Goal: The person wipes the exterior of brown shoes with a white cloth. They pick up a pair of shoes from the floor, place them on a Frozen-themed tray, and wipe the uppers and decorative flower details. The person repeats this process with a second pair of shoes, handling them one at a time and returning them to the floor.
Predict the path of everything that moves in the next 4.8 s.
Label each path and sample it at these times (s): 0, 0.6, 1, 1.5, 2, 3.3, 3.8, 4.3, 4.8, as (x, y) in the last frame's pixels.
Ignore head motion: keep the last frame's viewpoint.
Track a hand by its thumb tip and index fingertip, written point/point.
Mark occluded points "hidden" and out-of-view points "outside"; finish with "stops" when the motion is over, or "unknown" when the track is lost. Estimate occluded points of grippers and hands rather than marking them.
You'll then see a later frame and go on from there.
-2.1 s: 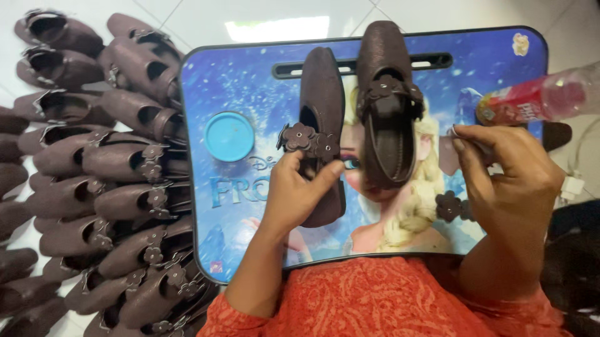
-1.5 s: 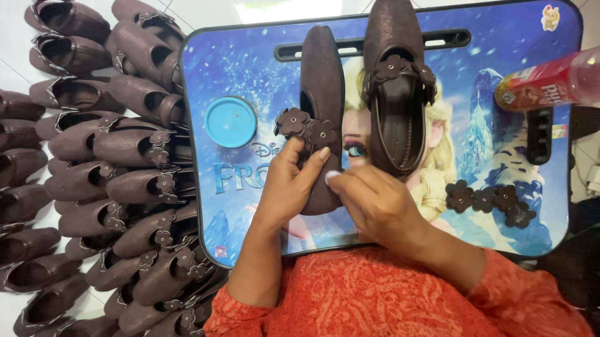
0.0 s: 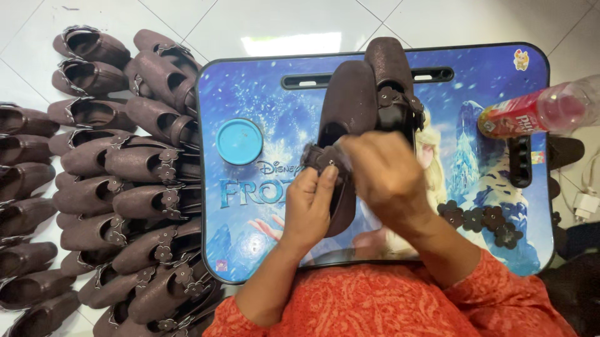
brown shoe with flower strap: (339, 140) (304, 119) (301, 126) stops
brown shoe with flower strap: (394, 103) (394, 103) (394, 103) (384, 122) (386, 151) (392, 174) (411, 198) (414, 202) (406, 171)
white cloth: hidden outside outside outside hidden outside (461, 139) (510, 132) (508, 142)
plastic bottle with red label and yellow cap: (546, 110) (546, 110) (546, 110) (542, 111) (578, 130) (574, 94) stops
left hand: (334, 171)/(329, 185) (335, 134)/(319, 135) (395, 183)/(389, 155) (401, 201)/(393, 183) (366, 185)/(360, 168) (410, 131)/(401, 81) (437, 170)/(442, 122) (441, 176)/(443, 131) (424, 120)/(416, 83)
right hand: (351, 154)/(342, 144) outside outside outside outside outside (454, 146)/(465, 130) (484, 139)/(494, 124) (508, 133)/(512, 126)

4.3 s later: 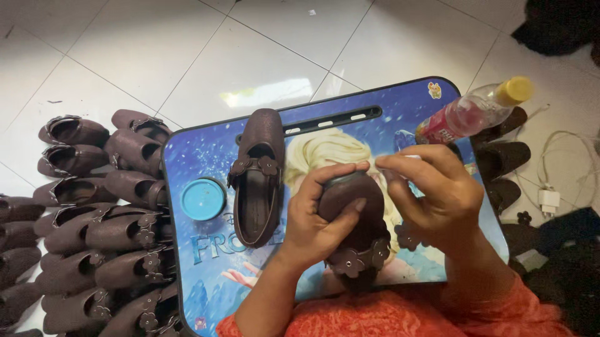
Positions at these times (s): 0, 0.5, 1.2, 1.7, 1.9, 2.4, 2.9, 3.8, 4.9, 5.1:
brown shoe with flower strap: (356, 229) (354, 200) (344, 183) (345, 184) (346, 183) (346, 184) (345, 183) (344, 182) (341, 186) (338, 178)
white cloth: (398, 161) (412, 166) (353, 176) (375, 191) (368, 163) (345, 217) (359, 170) (373, 230) (404, 176) (403, 180)
left hand: (364, 203)/(355, 166) (348, 158)/(338, 127) (323, 221)/(300, 187) (363, 259)/(314, 199) (359, 257)/(316, 200) (357, 257)/(316, 200) (360, 259)/(309, 199) (360, 258)/(307, 197) (358, 256)/(310, 198) (347, 242)/(305, 197)
right hand: (385, 168)/(382, 157) (411, 159)/(410, 153) (361, 189)/(352, 167) (373, 194)/(370, 182) (363, 166)/(359, 150) (339, 215)/(350, 211) (359, 176)/(353, 160) (374, 228)/(359, 215) (409, 165)/(402, 153) (433, 169)/(407, 164)

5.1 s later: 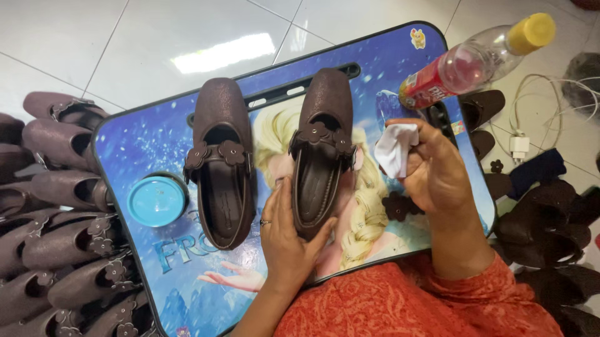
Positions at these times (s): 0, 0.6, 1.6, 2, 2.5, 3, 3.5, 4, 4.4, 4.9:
brown shoe with flower strap: (321, 152) (321, 154) (323, 153) (322, 151) (322, 153) (302, 146) (302, 148) (323, 154) (325, 149) (326, 150)
white cloth: (396, 148) (569, 53) (528, 47) (524, 74) (521, 99) (509, 54) (326, 142) (327, 183) (299, 191) (308, 223)
plastic bottle with red label and yellow cap: (473, 64) (473, 64) (460, 72) (474, 68) (447, 93) (442, 81) stops
left hand: (338, 223)/(286, 179) (333, 225)/(287, 182) (335, 224)/(288, 180) (336, 226)/(287, 181) (335, 228)/(283, 186) (284, 220)/(275, 199) (290, 218)/(277, 197) (336, 232)/(277, 188) (335, 230)/(283, 180) (332, 231)/(264, 190)
right hand: (429, 133)/(398, 129) (561, 30)/(575, 17) (530, 46)/(537, 38) (549, 53)/(543, 43) (533, 77)/(528, 78) (501, 73)/(504, 56) (334, 159)/(323, 144) (339, 190)/(329, 177) (302, 197)/(299, 187) (322, 237)/(307, 224)

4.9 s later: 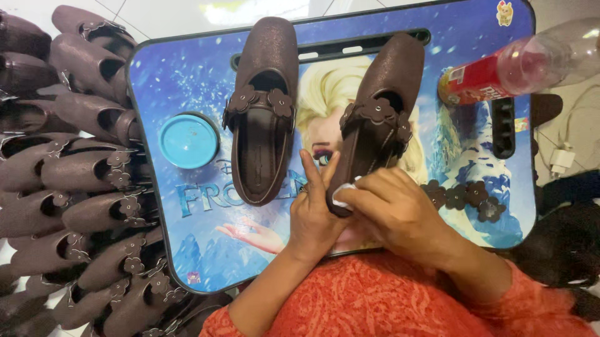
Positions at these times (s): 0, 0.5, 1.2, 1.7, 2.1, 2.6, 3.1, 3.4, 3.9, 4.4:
brown shoe with flower strap: (377, 122) (372, 122) (373, 123) (372, 121) (348, 131) (357, 145) (347, 144) (349, 144) stops
white cloth: (344, 195) (357, 206) (383, 170) (353, 199) (396, 231) (373, 216) (370, 203) (400, 226) (419, 184) (375, 202)
left hand: (360, 208)/(303, 152) (361, 204)/(303, 148) (337, 177)/(324, 188) (315, 177)/(323, 156) (324, 165)/(338, 152) (324, 189)/(327, 147) (318, 199)/(317, 146) (320, 201)/(321, 142) (339, 200)/(330, 144) (340, 201)/(323, 140)
right hand: (355, 212)/(344, 196) (362, 212)/(359, 194) (387, 179)/(385, 163) (363, 211)/(359, 203) (390, 240)/(391, 233) (380, 220)/(375, 212) (373, 210)/(375, 203) (399, 240)/(392, 231) (409, 174)/(414, 168) (365, 202)/(376, 193)

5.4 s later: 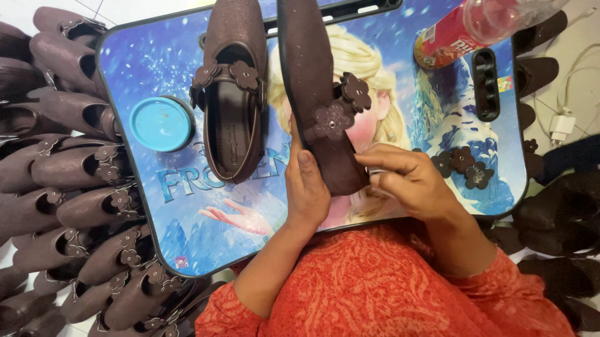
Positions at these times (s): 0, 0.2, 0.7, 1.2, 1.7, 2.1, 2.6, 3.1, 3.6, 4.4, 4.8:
brown shoe with flower strap: (317, 98) (318, 99) (314, 101) (298, 91) (298, 95) (308, 94) (304, 92) (327, 98) (315, 106) (326, 116) (328, 121)
white cloth: hidden hidden hidden (384, 163) (355, 171) (343, 162) (387, 176) (349, 186) (415, 182) (365, 142) (379, 158)
left hand: (303, 152)/(298, 109) (302, 152)/(298, 108) (296, 150)/(304, 116) (299, 136)/(293, 104) (306, 142)/(283, 106) (310, 137)/(295, 104) (300, 137)/(292, 106) (304, 121)/(340, 109) (289, 136)/(328, 127) (302, 150)/(309, 130) (299, 150)/(314, 140)
right hand: (372, 177)/(360, 167) (360, 164)/(356, 168) (362, 171)/(353, 171) (390, 161)/(377, 136) (351, 178)/(350, 160) (350, 170)/(344, 157) (382, 173)/(381, 159) (354, 196)/(348, 188) (428, 174)/(415, 168) (365, 151)/(361, 136) (354, 178)/(347, 171)

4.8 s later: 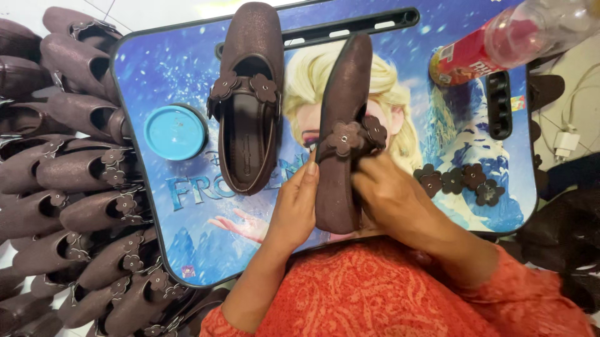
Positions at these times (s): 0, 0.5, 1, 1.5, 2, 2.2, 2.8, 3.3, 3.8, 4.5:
brown shoe with flower strap: (342, 136) (335, 134) (350, 138) (345, 140) (365, 173) (395, 190) (333, 92) (325, 74) (326, 102) (309, 96)
white cloth: (394, 175) (412, 195) (359, 204) (432, 178) (472, 184) (487, 148) (374, 196) hidden hidden hidden
left hand: (313, 164)/(326, 154) (302, 164)/(328, 167) (324, 170)/(328, 149) (319, 167)/(330, 151) (319, 192)/(341, 178) (340, 211)/(351, 186) (301, 127)/(332, 125) (303, 206)/(294, 178) (264, 204)/(209, 169) (265, 201)/(223, 165)
right hand: (367, 193)/(361, 187) (423, 181)/(407, 179) (359, 206)/(351, 195) (416, 175)/(413, 171) (500, 192)/(487, 180) (506, 133)/(505, 128) (343, 210)/(367, 162) (321, 175)/(323, 153) (315, 200)/(317, 181) (288, 200)/(272, 166)

